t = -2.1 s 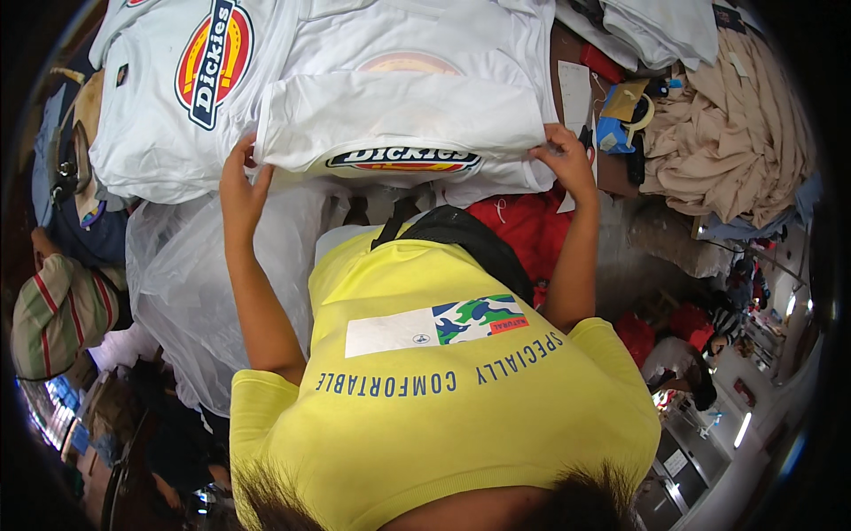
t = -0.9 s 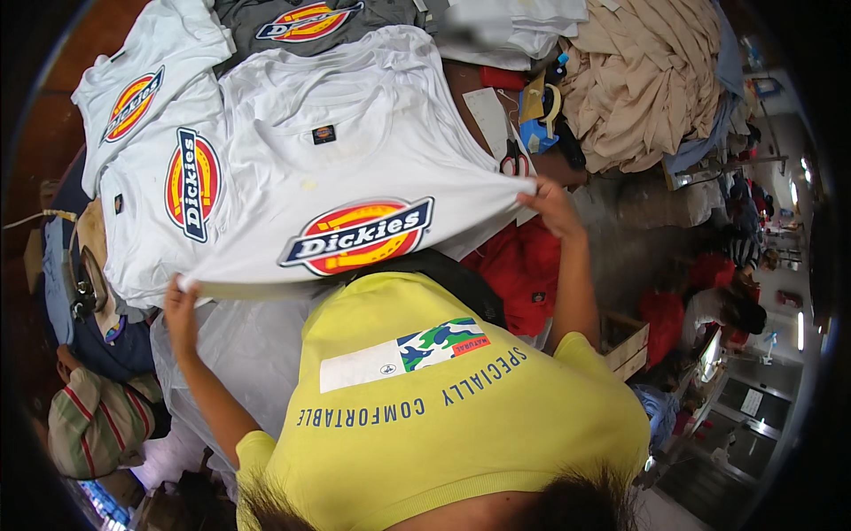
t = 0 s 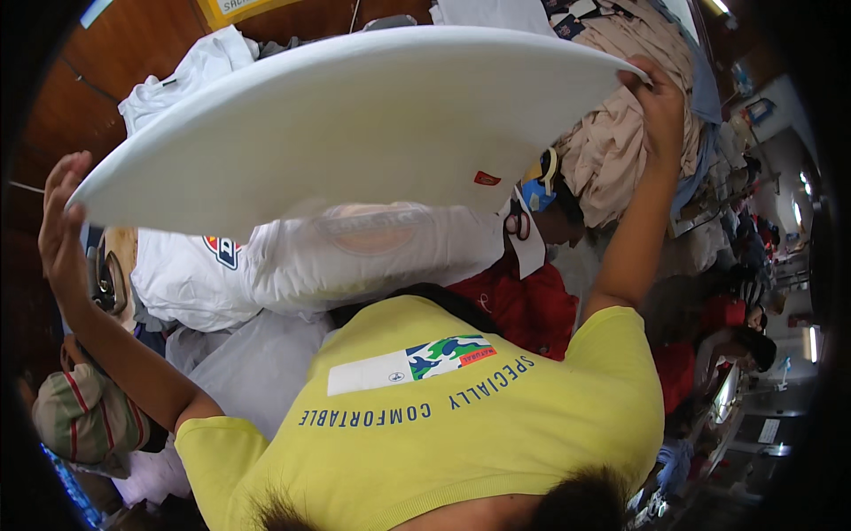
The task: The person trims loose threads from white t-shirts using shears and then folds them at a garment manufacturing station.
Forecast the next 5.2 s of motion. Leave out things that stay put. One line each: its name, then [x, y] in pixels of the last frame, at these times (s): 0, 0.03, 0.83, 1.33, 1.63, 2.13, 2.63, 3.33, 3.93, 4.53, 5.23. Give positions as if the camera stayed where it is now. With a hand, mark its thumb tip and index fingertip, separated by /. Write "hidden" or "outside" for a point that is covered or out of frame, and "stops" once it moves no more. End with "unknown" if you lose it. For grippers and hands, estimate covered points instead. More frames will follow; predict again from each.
white Dickies tank top: [359, 133] [355, 119] [399, 172] [464, 53] stops
white Dickies tank top: [379, 246] [379, 246] [379, 246] [379, 246] [379, 246] [379, 246] [348, 196] [299, 194] [309, 204] [315, 203] [342, 185]
left hand: [87, 193]/[89, 168] [81, 193]/[89, 166] [271, 163]/[287, 155] [327, 209]/[288, 176] [401, 227]/[389, 195] [337, 230]/[327, 214] [253, 260]/[250, 253] [108, 303]/[109, 293] [231, 205]/[211, 189] [222, 294]/[230, 296] [322, 263]/[325, 245]
right hand: [620, 68]/[620, 56] [625, 66]/[622, 55] [447, 103]/[447, 72] [408, 82]/[395, 31] [367, 263]/[347, 209] [441, 235]/[441, 213] [491, 237]/[498, 226] [610, 188]/[614, 178] [452, 171]/[451, 154] [494, 220]/[501, 213] [424, 253]/[420, 231]

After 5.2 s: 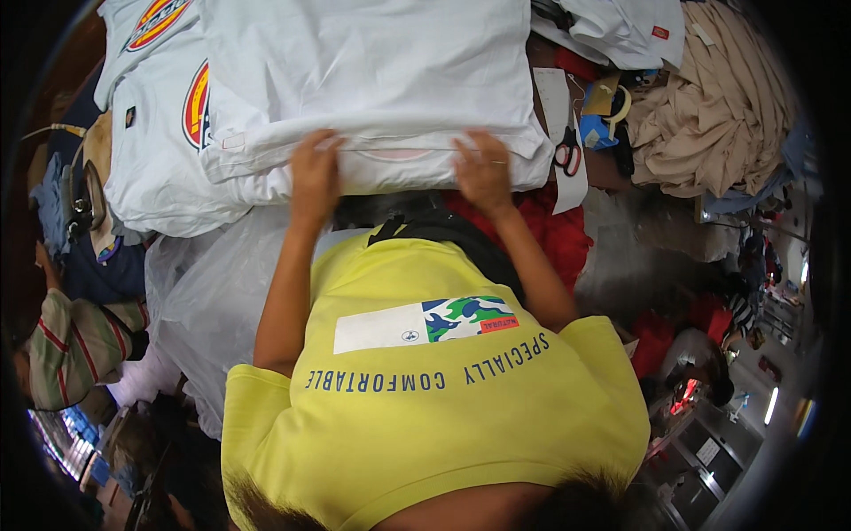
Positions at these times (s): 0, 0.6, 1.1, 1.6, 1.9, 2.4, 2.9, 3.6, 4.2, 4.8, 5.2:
white Dickies tank top: [379, 73] [385, 62] [394, 53] [375, 49] [363, 47] [362, 53] [369, 50] [375, 55] [379, 59] [375, 53] [373, 49]
black and red handled shears: [569, 143] [569, 143] [569, 143] [569, 143] [568, 146] [559, 135] [460, 146] [465, 164] [470, 164] [461, 157] [454, 150]
left hand: [330, 160]/[336, 139] [318, 158]/[304, 124] [358, 147]/[355, 143] [258, 57]/[256, 53] [335, 119]/[332, 122] [364, 113]/[360, 118] [414, 150]/[394, 119] [423, 152]/[418, 134] [421, 146]/[413, 129] [421, 146]/[413, 129] [413, 138]/[406, 123]
right hand: [457, 163]/[459, 137] [503, 160]/[509, 132] [523, 149]/[540, 131] [495, 166]/[498, 151] [564, 151]/[575, 141] [544, 144]/[561, 120] [466, 171]/[465, 144] [463, 205]/[474, 161] [470, 199]/[477, 160] [460, 196]/[467, 152] [456, 191]/[465, 147]

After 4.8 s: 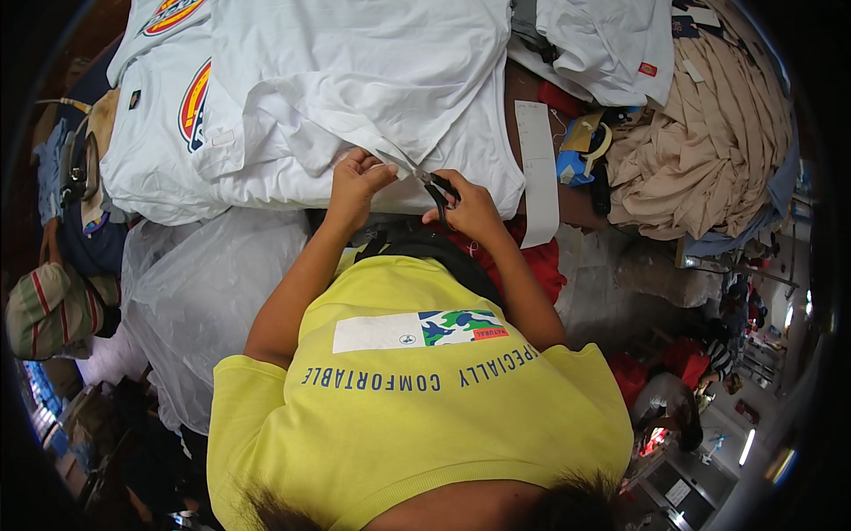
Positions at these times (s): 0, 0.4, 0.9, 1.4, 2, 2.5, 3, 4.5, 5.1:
white Dickies tank top: [355, 73] [354, 70] [352, 68] [351, 67] [350, 64] [347, 64] [346, 62] [337, 65] [350, 71]
black and red handled shears: [427, 182] [421, 174] [420, 170] [419, 166] [404, 156] [396, 151] [404, 157] [540, 177] [540, 177]
left hand: [392, 167]/[387, 151] [384, 159]/[381, 144] [377, 150]/[370, 132] [373, 144]/[364, 126] [366, 140]/[354, 121] [362, 140]/[348, 115] [366, 144]/[355, 122] [350, 148]/[335, 116] [229, 140]/[219, 147]
right hand: [424, 221]/[438, 178] [421, 215]/[435, 173] [418, 210]/[433, 169] [414, 204]/[430, 165] [406, 195]/[420, 158] [398, 193]/[413, 152] [403, 198]/[418, 159] [461, 155]/[458, 132] [530, 117]/[537, 104]

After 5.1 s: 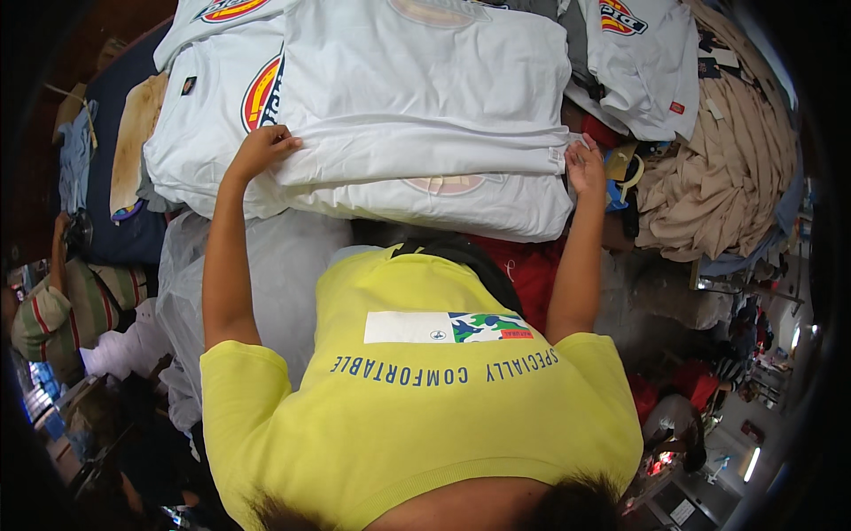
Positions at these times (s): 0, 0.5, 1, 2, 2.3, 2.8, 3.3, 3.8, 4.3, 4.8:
white Dickies tank top: [423, 90] [423, 94] [423, 95] [426, 99] [429, 100] [419, 101] [425, 94] [426, 93] [435, 116] [439, 104]
left hand: [296, 140]/[283, 146] [300, 132]/[296, 124] [392, 186]/[397, 163] [424, 186]/[430, 156] [397, 192]/[393, 157] [346, 187]/[333, 163] [374, 138]/[374, 126] [398, 145]/[387, 129] [387, 230]/[393, 220] [410, 177]/[412, 172]
right hand: [574, 147]/[579, 135] [528, 151]/[536, 133] [458, 168]/[454, 149] [543, 153]/[551, 136] [543, 153]/[551, 136] [543, 153]/[544, 140] [519, 139]/[513, 122] [518, 147]/[513, 127] [523, 248]/[527, 244] [410, 209]/[406, 184]

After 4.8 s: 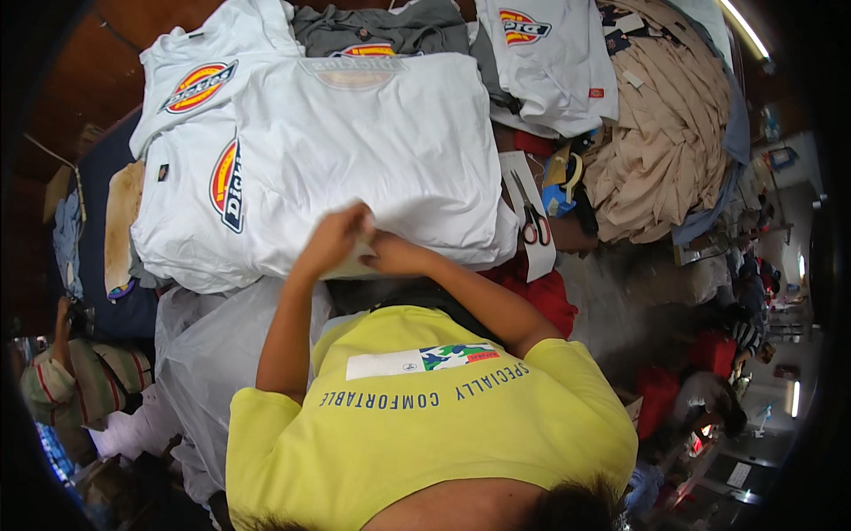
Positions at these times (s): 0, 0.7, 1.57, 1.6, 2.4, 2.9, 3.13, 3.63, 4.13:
white Dickies tank top: [372, 159] [338, 187] [356, 269] [364, 266] [345, 209] [337, 167] [338, 165] [408, 163] [376, 189]
left hand: [356, 228]/[357, 224] [310, 184]/[305, 163] [333, 288]/[346, 266] [332, 288]/[345, 265] [118, 122]/[133, 103] [260, 193]/[271, 176] [278, 275]/[286, 263] [298, 270]/[297, 266] [256, 284]/[250, 294]
right hand: [366, 259]/[359, 237] [341, 193]/[339, 163] [382, 250]/[379, 215] [391, 266]/[387, 234] [552, 112]/[545, 70] [435, 195]/[420, 177] [410, 231]/[389, 221] [555, 205]/[565, 215] [499, 272]/[502, 266]

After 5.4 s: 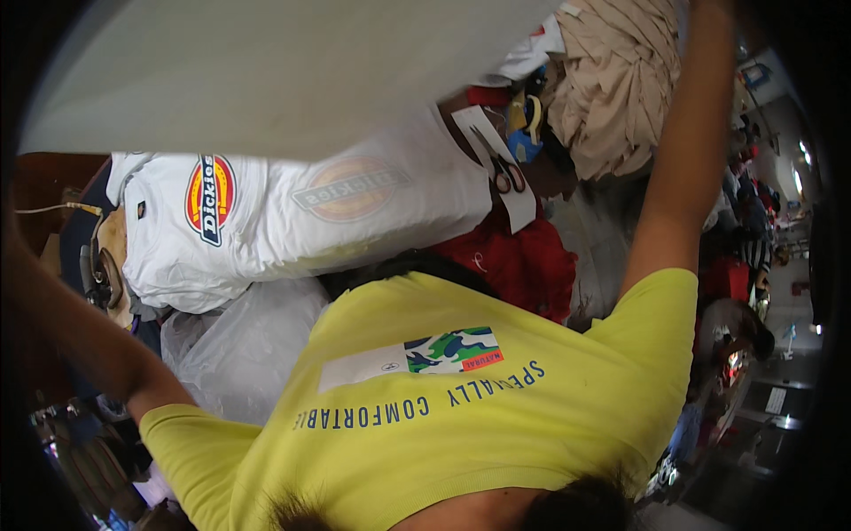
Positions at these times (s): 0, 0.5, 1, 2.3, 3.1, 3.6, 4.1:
white Dickies tank top: [279, 73] [300, 156] outside [328, 181] [334, 168] [335, 160] [347, 196]
left hand: [56, 142]/[60, 125] [67, 110]/[82, 81] [42, 224]/[32, 217] [231, 286]/[226, 282] [212, 279]/[215, 272] [217, 180]/[206, 178] [274, 342]/[267, 336]

